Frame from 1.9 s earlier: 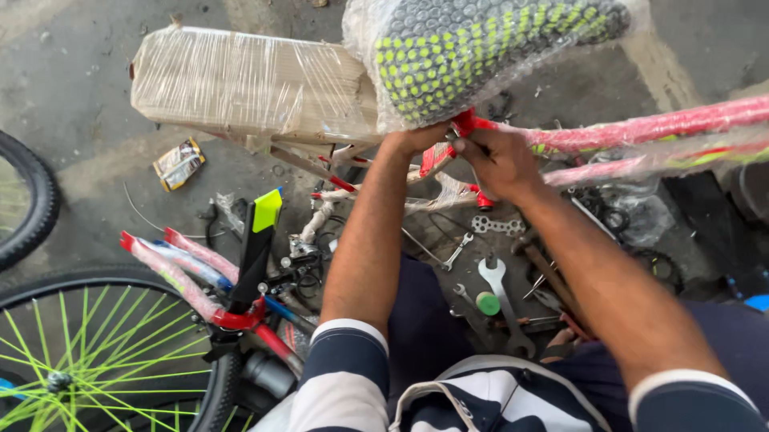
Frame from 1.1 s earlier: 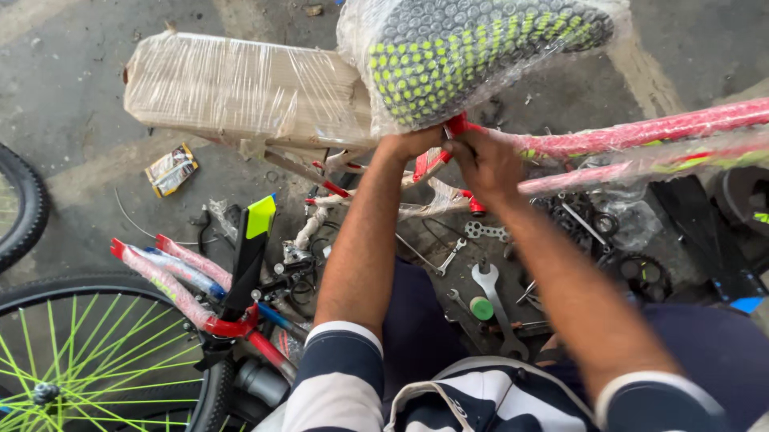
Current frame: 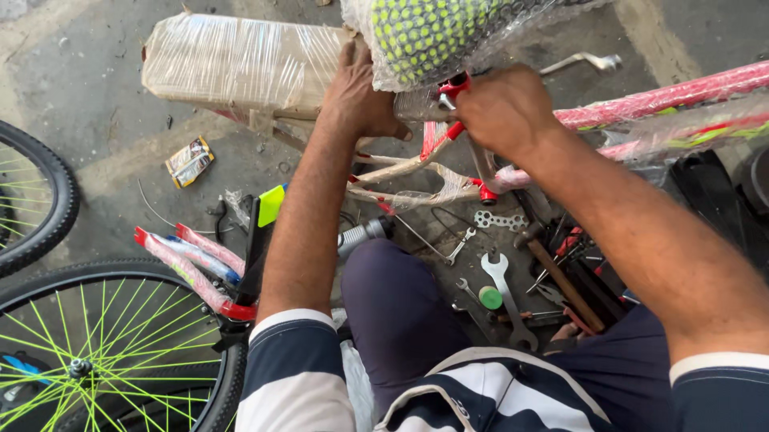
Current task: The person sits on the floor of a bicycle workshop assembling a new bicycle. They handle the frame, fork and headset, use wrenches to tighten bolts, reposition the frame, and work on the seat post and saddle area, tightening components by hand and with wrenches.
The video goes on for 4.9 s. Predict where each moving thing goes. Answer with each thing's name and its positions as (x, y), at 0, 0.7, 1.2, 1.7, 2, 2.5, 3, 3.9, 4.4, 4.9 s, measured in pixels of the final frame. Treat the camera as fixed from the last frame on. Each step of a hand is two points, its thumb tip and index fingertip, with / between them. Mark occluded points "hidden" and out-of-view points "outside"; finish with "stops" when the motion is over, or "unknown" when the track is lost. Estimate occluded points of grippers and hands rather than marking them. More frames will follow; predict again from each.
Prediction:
offset ring wrench: (543, 72) (560, 74) (461, 131) (448, 117) (533, 67) (463, 110) (460, 122) (448, 112) (449, 105) (538, 68)
left hand: (407, 147)/(411, 59) (409, 137)/(413, 61) (405, 139)/(412, 63) (405, 137)/(407, 60) (403, 136)/(410, 56) (403, 133)/(407, 50) stops
right hand: (467, 115)/(480, 116) (477, 114)/(491, 117) (453, 128)/(465, 133) (446, 121)/(450, 133) (463, 110)/(475, 110) (456, 113)/(470, 114) (453, 117)/(462, 124) (453, 117)/(454, 125) (458, 111)/(458, 113) (468, 104)/(476, 104)

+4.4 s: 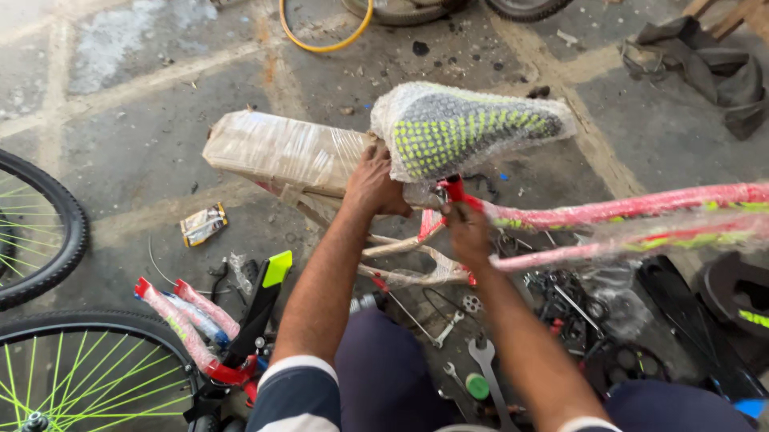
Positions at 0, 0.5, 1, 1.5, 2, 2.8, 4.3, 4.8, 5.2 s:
offset ring wrench: (445, 203) (517, 182) (519, 196) (443, 212) (449, 207) (443, 214) (448, 206) (513, 175) (511, 179)
right hand: (452, 208)/(452, 210) (460, 203)/(467, 204) (457, 209)/(462, 209) (447, 212)/(446, 215) (449, 214)/(453, 213) (448, 220)/(449, 225) (456, 211)/(457, 212) (457, 205)/(464, 207) (457, 209)/(467, 210)

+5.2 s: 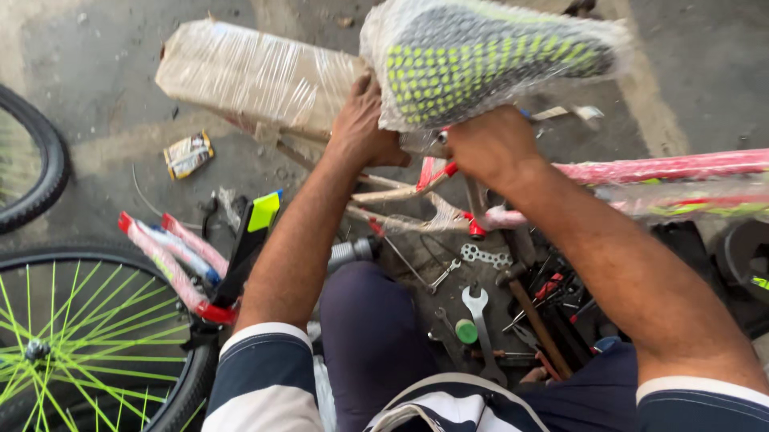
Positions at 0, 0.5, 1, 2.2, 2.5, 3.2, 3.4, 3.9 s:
offset ring wrench: (532, 118) (461, 151) (449, 151) (458, 150) (460, 162) (462, 153) (542, 148) (559, 164)
right hand: (464, 150)/(475, 151) (459, 160)/(470, 160) (452, 153)/(451, 165) (452, 154)/(462, 156) (447, 162)/(453, 165) (463, 162)/(473, 162) (468, 155)/(473, 160) (470, 166)/(481, 168)

